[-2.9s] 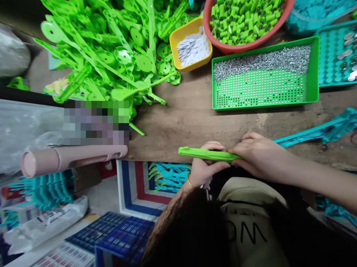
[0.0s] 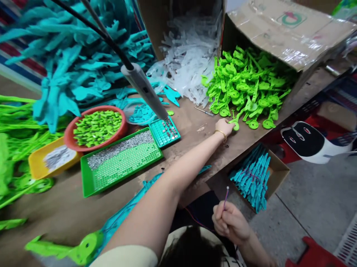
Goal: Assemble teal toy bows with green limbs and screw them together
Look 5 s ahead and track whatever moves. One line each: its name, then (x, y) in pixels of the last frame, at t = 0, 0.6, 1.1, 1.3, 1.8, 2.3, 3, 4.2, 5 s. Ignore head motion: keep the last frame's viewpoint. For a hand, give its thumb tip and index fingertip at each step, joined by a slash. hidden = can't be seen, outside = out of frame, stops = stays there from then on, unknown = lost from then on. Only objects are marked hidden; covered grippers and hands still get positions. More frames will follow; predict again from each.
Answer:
green limb half with wire channel: (235, 122) (204, 150) (198, 155) (197, 156) (194, 157) (195, 160) (191, 162) (203, 147) (199, 156)
thin red and blue LED wire: (225, 200) (217, 181) (203, 204) (203, 203) (202, 206) (201, 205) (195, 172) (202, 146) (198, 158)
left hand: (235, 124)/(230, 125) (196, 171)/(193, 169) (193, 177)/(196, 163) (191, 177)/(194, 163) (192, 182)/(191, 167) (189, 180)/(192, 169) (192, 173)/(197, 174) (202, 155)/(203, 155) (195, 163)/(197, 152)
right hand: (223, 215)/(218, 219) (217, 182)/(214, 179) (212, 181)/(208, 179) (212, 181)/(209, 179) (212, 183)/(210, 180) (211, 183)/(208, 182) (199, 174)/(196, 168) (204, 144)/(205, 145) (201, 157)/(198, 154)

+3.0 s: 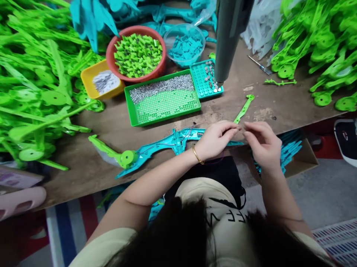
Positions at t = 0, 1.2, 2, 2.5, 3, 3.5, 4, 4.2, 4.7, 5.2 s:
green limb half with wire channel: (239, 118) (243, 109) (238, 117) (236, 121) (235, 121) (236, 122) (236, 120) (237, 120) stops
thin red and blue LED wire: (241, 131) (243, 108) (236, 118) (233, 123) (232, 126) (233, 126) (234, 124) (234, 125) (233, 127) (233, 128)
left hand: (238, 130)/(241, 132) (241, 118)/(241, 118) (231, 123)/(238, 112) (230, 126)/(234, 122) (229, 125)/(233, 121) (229, 126)/(234, 125) (233, 126)/(233, 127) (232, 127)/(230, 128) (231, 129)/(231, 129) (230, 130)/(230, 132)
right hand: (246, 134)/(243, 126) (246, 106)/(246, 108) (241, 119)/(237, 114) (240, 123)/(236, 119) (235, 130)/(234, 126) (238, 126)/(235, 123) (237, 123)/(236, 123) (237, 126)/(234, 125) (235, 130)/(234, 129) (234, 133)/(233, 132)

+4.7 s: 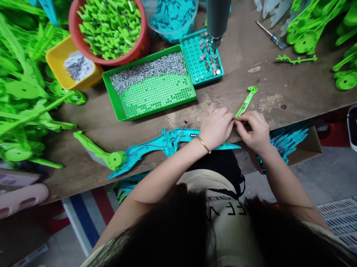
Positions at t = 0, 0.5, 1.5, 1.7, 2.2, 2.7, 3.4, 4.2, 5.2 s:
green limb half with wire channel: (239, 113) (239, 114) (238, 114) (238, 115) (238, 113) (237, 112) (238, 110) (235, 117) (234, 118)
left hand: (232, 121)/(232, 120) (231, 123)/(231, 124) (230, 125)/(229, 125) (232, 128)/(229, 127) (230, 130)/(230, 129) (228, 129)/(229, 129) (230, 129)/(236, 117) (223, 128)/(222, 128) (225, 132)/(226, 133)
right hand: (237, 123)/(236, 122) (235, 126)/(234, 124) (236, 125)/(236, 124) (235, 125)/(236, 124) (233, 124)/(231, 117) (240, 117)/(237, 116) (242, 115)/(239, 112) (241, 118)/(238, 114) (240, 122)/(236, 117)

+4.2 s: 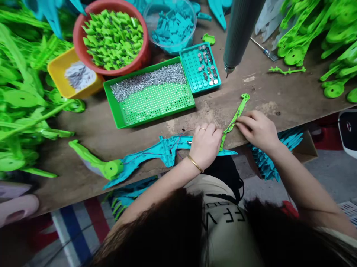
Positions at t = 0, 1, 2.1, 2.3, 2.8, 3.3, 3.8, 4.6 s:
thin red and blue LED wire: (229, 130) (228, 130) (221, 134) (220, 133) (216, 136) (206, 138) (199, 139) (194, 138)
left hand: (222, 134)/(220, 134) (224, 138)/(224, 139) (215, 141)/(215, 141) (214, 142)/(213, 142) (210, 144)/(211, 142) (200, 140)/(204, 137) (193, 145)/(195, 144) (186, 143)/(193, 140)
right hand: (238, 124)/(235, 121) (238, 129)/(234, 124) (224, 135)/(226, 133) (223, 134)/(222, 128) (220, 143)/(218, 138) (210, 151)/(205, 142) (204, 148)/(204, 141) (200, 144)/(196, 139)

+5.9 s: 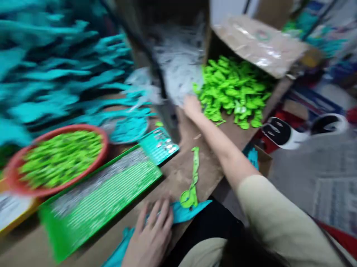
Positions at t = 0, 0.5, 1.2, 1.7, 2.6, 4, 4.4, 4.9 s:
translucent plastic blade insert: hidden (210, 119) (209, 174) (195, 185) (190, 182) (199, 183) stops
right hand: (184, 101)/(187, 101) (215, 118)/(214, 118) (211, 176)/(212, 169) (203, 185)/(207, 177) (200, 184)/(210, 179) (227, 106)/(229, 99) (216, 102)/(219, 93) (251, 101)/(257, 91)

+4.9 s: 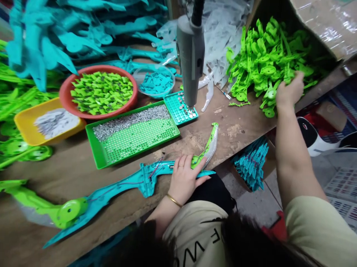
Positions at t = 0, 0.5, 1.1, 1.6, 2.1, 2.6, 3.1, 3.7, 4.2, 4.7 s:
green limb half with round hub: (286, 80) (305, 103) (252, 60) stops
green limb cover with round hub: hidden hidden hidden hidden hidden (282, 68) (220, 147) (204, 155) (206, 148) (207, 145)
left hand: (208, 175)/(205, 158) (214, 172)/(210, 157) (214, 177)/(217, 171) (181, 178)/(184, 174) (176, 176)/(178, 171) (175, 180)/(177, 174) (197, 167)/(189, 153) (195, 175)/(188, 158) (196, 182)/(189, 166) (204, 180)/(202, 165)
right hand: (285, 85)/(297, 74) (310, 125)/(320, 116) (262, 88)/(276, 74) (264, 93)/(280, 82) (274, 92)/(275, 92) (281, 56)/(276, 49) (238, 123)/(233, 118) (205, 182)/(192, 162) (203, 174)/(191, 160) (204, 173)/(193, 158)

